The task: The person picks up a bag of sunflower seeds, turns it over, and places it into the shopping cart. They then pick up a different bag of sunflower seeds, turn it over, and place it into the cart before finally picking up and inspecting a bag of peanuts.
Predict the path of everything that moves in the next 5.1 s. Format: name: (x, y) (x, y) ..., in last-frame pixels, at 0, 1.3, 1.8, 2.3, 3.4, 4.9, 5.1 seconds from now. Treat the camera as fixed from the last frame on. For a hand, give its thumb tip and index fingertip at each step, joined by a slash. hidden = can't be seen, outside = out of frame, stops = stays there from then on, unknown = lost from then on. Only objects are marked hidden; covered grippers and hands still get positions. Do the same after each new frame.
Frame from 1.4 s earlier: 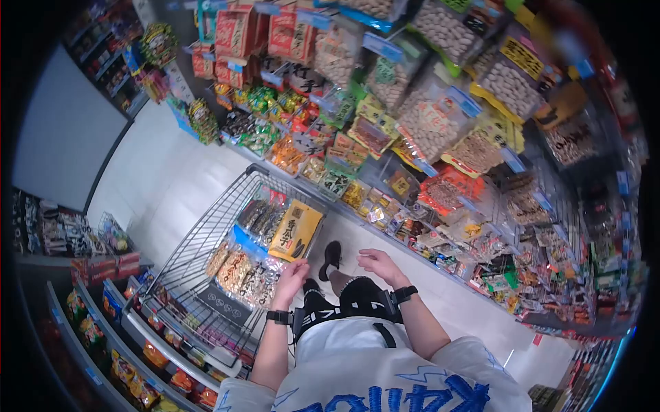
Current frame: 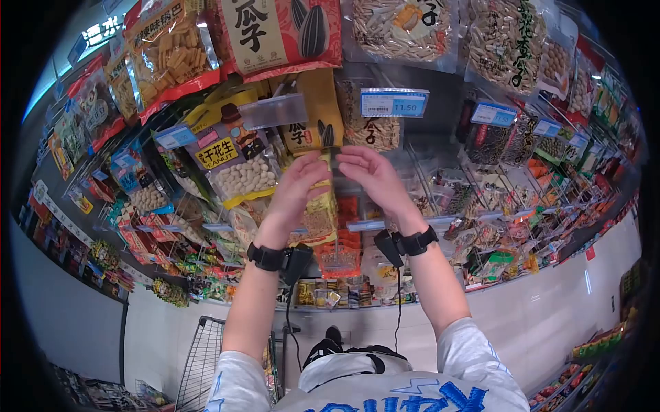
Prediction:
yellow bag of sunflower seeds: (311, 115) (309, 130) (308, 164) (302, 236) (277, 272) (312, 273) (308, 281)
left hand: (320, 167)/(320, 155) (299, 149)/(285, 139) (308, 214)/(302, 196) (300, 278)/(295, 261) (268, 301)/(267, 286) (298, 318)/(294, 277) (298, 319)/(293, 281)
right hand: (344, 167)/(342, 151) (318, 137)/(330, 121) (335, 190)/(337, 160) (329, 273)/(328, 240) (287, 299)/(298, 275) (334, 289)/(320, 276) (327, 293)/(323, 276)

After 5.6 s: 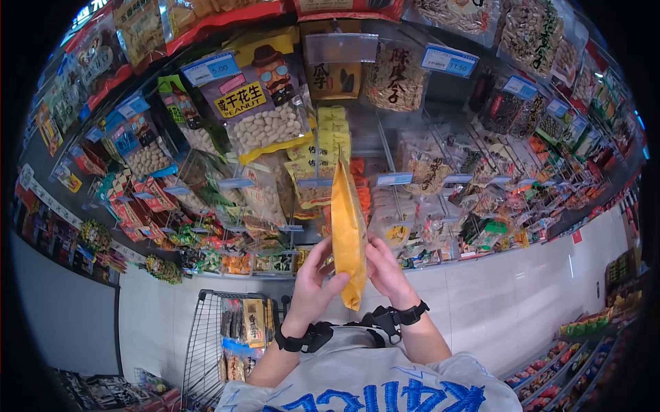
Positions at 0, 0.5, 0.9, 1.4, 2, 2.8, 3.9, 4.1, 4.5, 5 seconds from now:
yellow bag of sunflower seeds: (349, 232) (344, 219) (337, 214) (341, 213) (363, 201) (324, 213) (344, 215) (348, 247) (345, 266) (351, 247)
left hand: (348, 275)/(334, 236) (313, 252)/(315, 233) (328, 256)/(313, 232) (335, 257)/(317, 231) (354, 273)/(341, 240) (324, 263)/(317, 241) (332, 255)/(322, 234) (330, 268)/(322, 242) (323, 267)/(320, 243) (333, 271)/(321, 242)
right hand: (367, 246)/(359, 232) (376, 242)/(381, 223) (367, 249)/(382, 220) (362, 251)/(365, 229) (366, 246)/(377, 226) (365, 246)/(377, 221) (367, 251)/(371, 228) (363, 263)/(366, 236) (369, 262)/(367, 239) (377, 260)/(383, 228)

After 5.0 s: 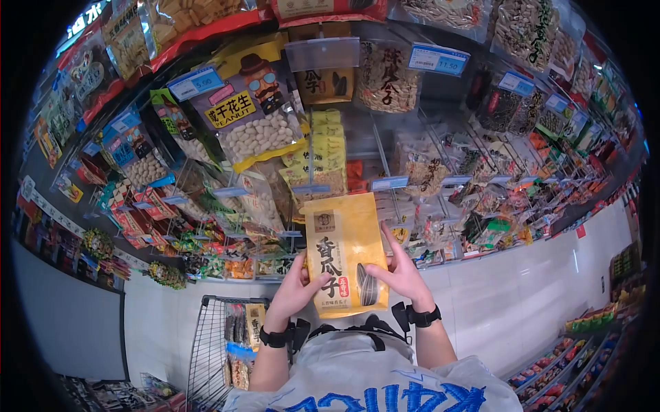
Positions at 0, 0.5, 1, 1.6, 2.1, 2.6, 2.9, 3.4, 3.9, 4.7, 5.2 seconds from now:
yellow bag of sunflower seeds: (345, 254) (367, 272) (386, 267) (292, 326) (190, 386) outside (175, 402) (199, 348) (213, 330) stops
left hand: (328, 278)/(316, 249) (315, 260)/(324, 241) (322, 273)/(339, 268) (291, 344)/(263, 322) (202, 402)/(203, 378) outside (192, 411)/(190, 403) (216, 360)/(215, 360) (237, 341)/(236, 343) (235, 342)/(235, 346) (263, 372)/(261, 372)
right hand: (371, 267)/(377, 234) (406, 248)/(388, 234) (418, 245)/(386, 257) (328, 325)/(317, 300) (234, 377)/(227, 363) (192, 406)/(182, 390) (187, 368)/(184, 364) (234, 323)/(234, 323) (250, 326)/(242, 314) (249, 321)/(247, 321) (261, 335)/(254, 336)

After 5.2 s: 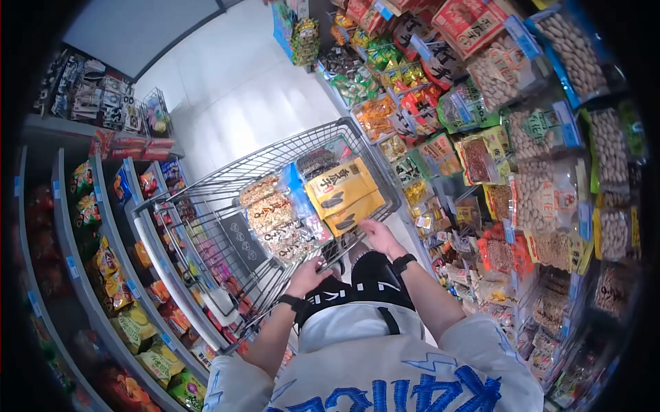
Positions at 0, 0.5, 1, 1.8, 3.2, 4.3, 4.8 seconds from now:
purple and yellow bag of peanuts: (617, 231) (617, 231) (617, 231) (617, 231) (636, 269) (590, 263) (582, 284)
left hand: (331, 271)/(322, 261) (324, 270)/(324, 264) (309, 248)/(310, 238) (435, 235)/(422, 210) (625, 274)/(631, 255) (588, 245)/(581, 245) (577, 291)/(578, 277)
right hand: (368, 234)/(359, 224) (389, 247)/(382, 235) (439, 240)/(440, 227) (559, 278)/(563, 261) (614, 309)/(619, 299) (569, 315)/(573, 301) (558, 332)/(560, 322)

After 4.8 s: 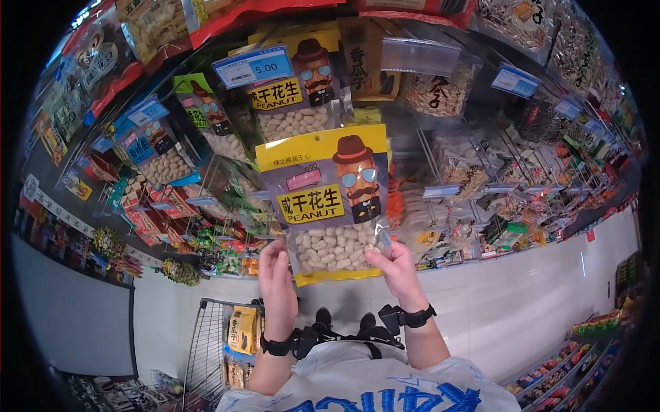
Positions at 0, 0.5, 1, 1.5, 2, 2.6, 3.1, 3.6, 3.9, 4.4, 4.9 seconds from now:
purple and yellow bag of peanuts: (330, 206) (306, 226) (330, 223) (292, 213) (312, 208) (294, 209) (267, 219) (297, 218) (298, 219) (323, 281) (315, 246)
left hand: (281, 254)/(282, 242) (299, 282)/(282, 241) (249, 303)/(283, 253) (232, 264)/(247, 250) (254, 274)/(242, 255) (294, 304)/(272, 244) (245, 265)/(274, 245) (246, 244)/(269, 234) (246, 242)/(261, 239) (270, 268)/(268, 245) (269, 260)/(275, 252)
right hand: (370, 256)/(365, 247) (347, 286)/(330, 252) (308, 281)/(313, 250) (307, 278)/(317, 240) (322, 272)/(324, 243) (302, 294)/(310, 252) (338, 259)/(346, 236) (335, 258)/(340, 230) (336, 255)/(344, 229) (341, 254)/(353, 240) (343, 263)/(350, 255)

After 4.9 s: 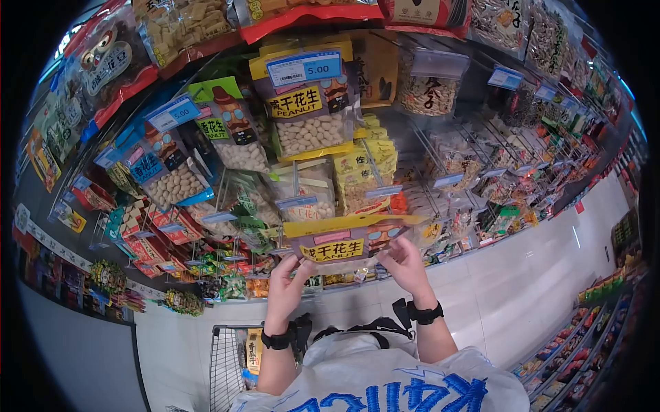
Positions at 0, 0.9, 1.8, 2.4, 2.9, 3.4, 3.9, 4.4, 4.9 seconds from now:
purple and yellow bag of peanuts: (348, 245) (352, 270) (361, 264) (275, 349) (202, 387) (190, 396) (210, 366) (224, 354) (228, 352)
left hand: (309, 263)/(312, 254) (297, 272)/(310, 260) (312, 296)/(334, 287) (255, 366)/(250, 347) outside/(216, 398) (219, 411)/(215, 406) (231, 379)/(231, 381) (243, 368)/(243, 369) (247, 367)/(251, 372)
right hand: (379, 256)/(382, 247) (400, 251)/(384, 246) (404, 262)/(387, 258) (332, 313)/(320, 298) (235, 365)/(229, 355) (214, 389)/(209, 382) (237, 361)/(226, 352) (253, 355)/(241, 348) (257, 355)/(248, 348)

